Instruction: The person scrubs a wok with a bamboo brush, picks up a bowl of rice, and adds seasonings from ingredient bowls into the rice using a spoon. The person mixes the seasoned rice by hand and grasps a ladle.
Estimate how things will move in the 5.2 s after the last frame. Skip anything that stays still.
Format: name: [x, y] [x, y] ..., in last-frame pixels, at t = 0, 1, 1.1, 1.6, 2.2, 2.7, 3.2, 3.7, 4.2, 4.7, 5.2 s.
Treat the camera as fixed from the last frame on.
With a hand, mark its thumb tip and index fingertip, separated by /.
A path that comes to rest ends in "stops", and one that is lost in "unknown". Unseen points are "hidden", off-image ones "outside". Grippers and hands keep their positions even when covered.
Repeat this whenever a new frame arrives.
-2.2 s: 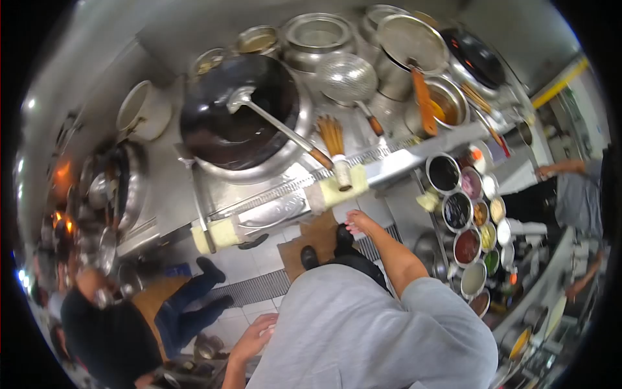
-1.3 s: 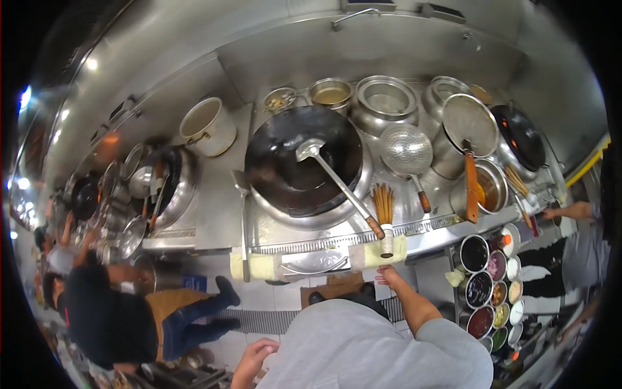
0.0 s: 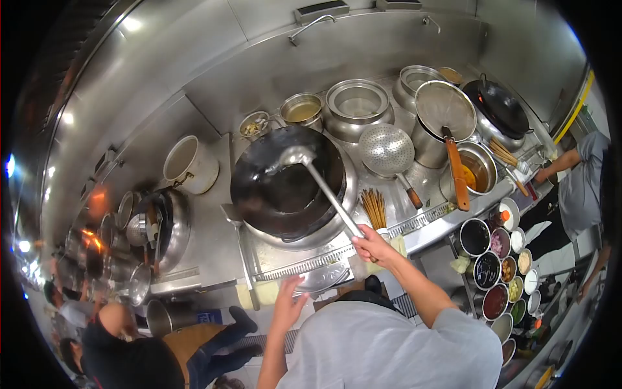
large black wok: [287, 182] [289, 184] [290, 184] [287, 179] [290, 180] [288, 181] [288, 183] [288, 191] [288, 191] [288, 196] [288, 197]
long steel ladle: [328, 192] [399, 206] stops
left hand: [306, 292]/[302, 278] [308, 237]/[301, 242] [307, 237]/[300, 240] [309, 243]/[304, 232] [312, 243]/[307, 233] [301, 250]/[296, 231] [298, 242]/[288, 247] [293, 249]/[284, 252] [295, 254]/[286, 257] [295, 260]/[286, 265] [296, 263]/[286, 267]
right hand: [353, 237]/[351, 229] [371, 271]/[372, 271] [370, 264]/[366, 264] [385, 293]/[387, 285] [369, 306]/[370, 306] [331, 282]/[326, 283] [327, 285]/[323, 284] [327, 284]/[323, 285] [325, 284]/[323, 287] [327, 283]/[325, 286] [326, 288]/[322, 287]

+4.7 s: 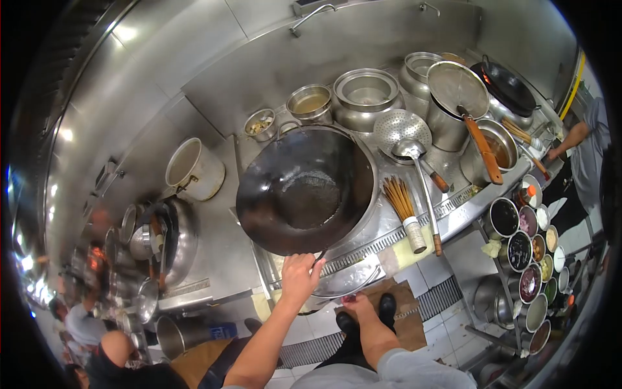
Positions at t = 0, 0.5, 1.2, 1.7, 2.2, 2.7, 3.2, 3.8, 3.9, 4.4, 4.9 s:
large black wok: [305, 190] [307, 190] [310, 187] [312, 189] [313, 189] [309, 191] [304, 191] [307, 179] [315, 187] [321, 173] [308, 190]
bamboo wok brush with white handle: [404, 213] [404, 213] [404, 213] [404, 213] [404, 213] [404, 213] [404, 213] [406, 213] [402, 208] [394, 194] [398, 168]
left hand: [324, 259]/[312, 265] [324, 262]/[313, 268] [324, 260]/[313, 267] [330, 263]/[319, 270] [324, 260]/[313, 267] [324, 262]/[312, 269] [322, 263]/[311, 269] [326, 238]/[319, 238] [327, 237]/[319, 238] [300, 242]/[290, 236] [265, 255]/[280, 262]
right hand: [352, 285]/[350, 288] [351, 291]/[347, 290] [352, 287]/[347, 289] [352, 289]/[347, 289] [351, 291]/[348, 290] [355, 284]/[346, 289] [355, 287]/[351, 287] [423, 246]/[425, 242] [417, 236]/[420, 233] [399, 229]/[414, 207] [415, 204]/[422, 184]

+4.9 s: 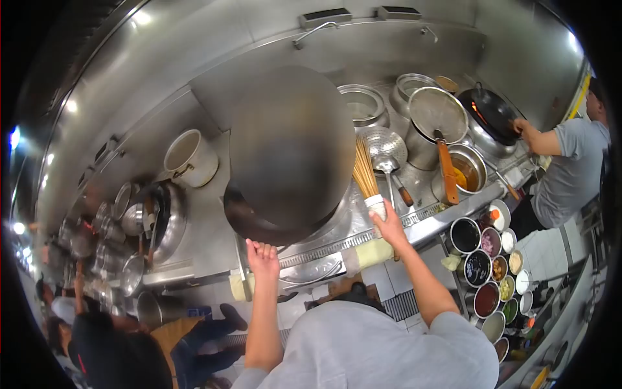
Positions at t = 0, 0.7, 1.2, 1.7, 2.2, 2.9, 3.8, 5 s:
large black wok: [284, 190] [276, 175] [264, 188] [261, 191] [268, 178] [268, 176] [271, 170] [271, 168]
bamboo wok brush with white handle: [367, 180] [271, 178] [324, 187] [358, 165] [316, 181] [254, 188] [293, 181] [322, 133]
left hand: [245, 237]/[256, 244] [258, 198]/[262, 214] [240, 212]/[244, 226] [237, 220]/[245, 229] [270, 241]/[276, 235] [294, 224]/[293, 220] [292, 229]/[291, 218] [295, 240]/[294, 217]
right hand: [371, 212]/[381, 196] [287, 198]/[291, 180] [324, 212]/[329, 198] [352, 193]/[361, 186] [326, 171]/[327, 158] [268, 195]/[273, 179] [301, 178]/[300, 158] [328, 154]/[333, 137]

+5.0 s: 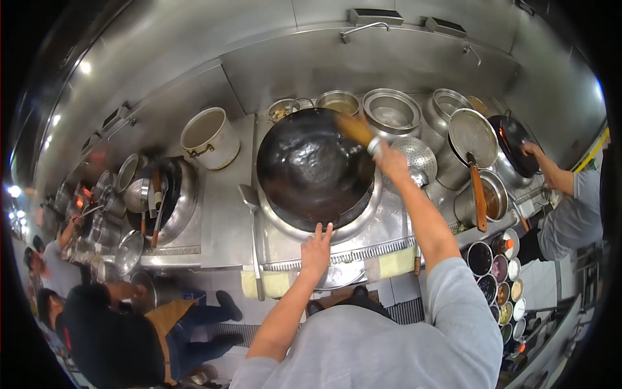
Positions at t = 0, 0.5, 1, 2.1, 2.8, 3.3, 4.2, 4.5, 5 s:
large black wok: [316, 167] [321, 165] [326, 164] [323, 160] [350, 180] stops
long steel ladle: [420, 199] [420, 199] [431, 179] [364, 237] [368, 244] stops
bamboo wok brush with white handle: [364, 136] [397, 227] stops
left hand: [326, 246]/[329, 223] [332, 230]/[336, 221] [332, 230]/[338, 220] [336, 223]/[337, 220] [395, 322]/[401, 319] outside outside outside outside
right hand: [373, 162]/[380, 145] [402, 245]/[412, 235] [435, 208]/[430, 206] [388, 278]/[392, 264] [417, 385]/[428, 379] outside unknown

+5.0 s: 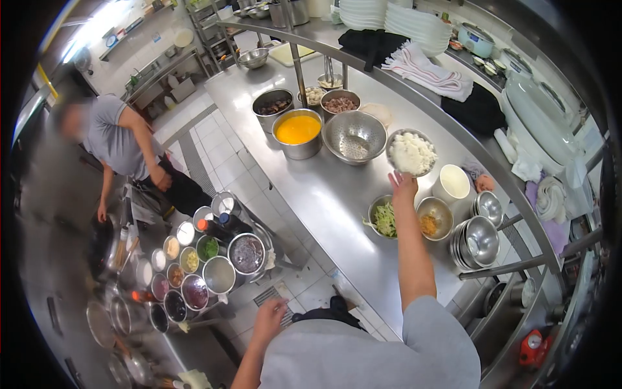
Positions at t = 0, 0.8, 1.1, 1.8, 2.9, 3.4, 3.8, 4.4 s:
steel bowl of white rice: [411, 154] [177, 296] [158, 325] [154, 296] [154, 291] [155, 294] [155, 293] [163, 292]
left hand: [287, 306]/[286, 298] [186, 315]/[188, 314] [165, 344]/[166, 347] [158, 315]/[159, 318] [157, 309]/[158, 312] [158, 313]/[159, 316] [158, 311]/[159, 314] [164, 311]/[164, 314]
right hand: [405, 171]/[406, 167] [210, 295]/[210, 290] [177, 233]/[179, 227] [174, 214]/[176, 215] [168, 223]/[169, 223] [174, 223]/[175, 222] [177, 224]/[179, 224] [174, 230]/[175, 228]

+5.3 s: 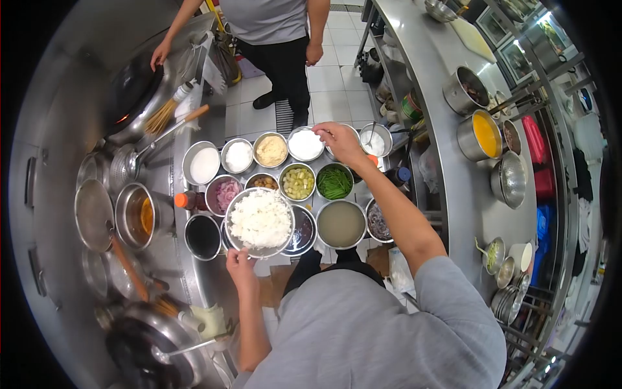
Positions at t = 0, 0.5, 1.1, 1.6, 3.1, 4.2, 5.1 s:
steel bowl of white rice: [259, 222] [255, 225] [257, 222] [263, 210] [266, 196] [261, 192] [265, 172]
small metal spoon: [305, 129] [297, 150] [321, 141] [329, 137] [322, 140] [328, 136] [316, 135]
left hand: [244, 246]/[243, 253] [240, 250]/[240, 255] [241, 246]/[241, 251] [244, 233]/[243, 239] [245, 216]/[243, 222] [242, 213]/[240, 219] [249, 190]/[247, 196]
right hand: [322, 128]/[318, 127] [313, 150]/[309, 148] [332, 145]/[326, 140] [347, 134]/[344, 131] [331, 135]/[331, 133] [344, 127]/[340, 129] [347, 125]/[340, 127]

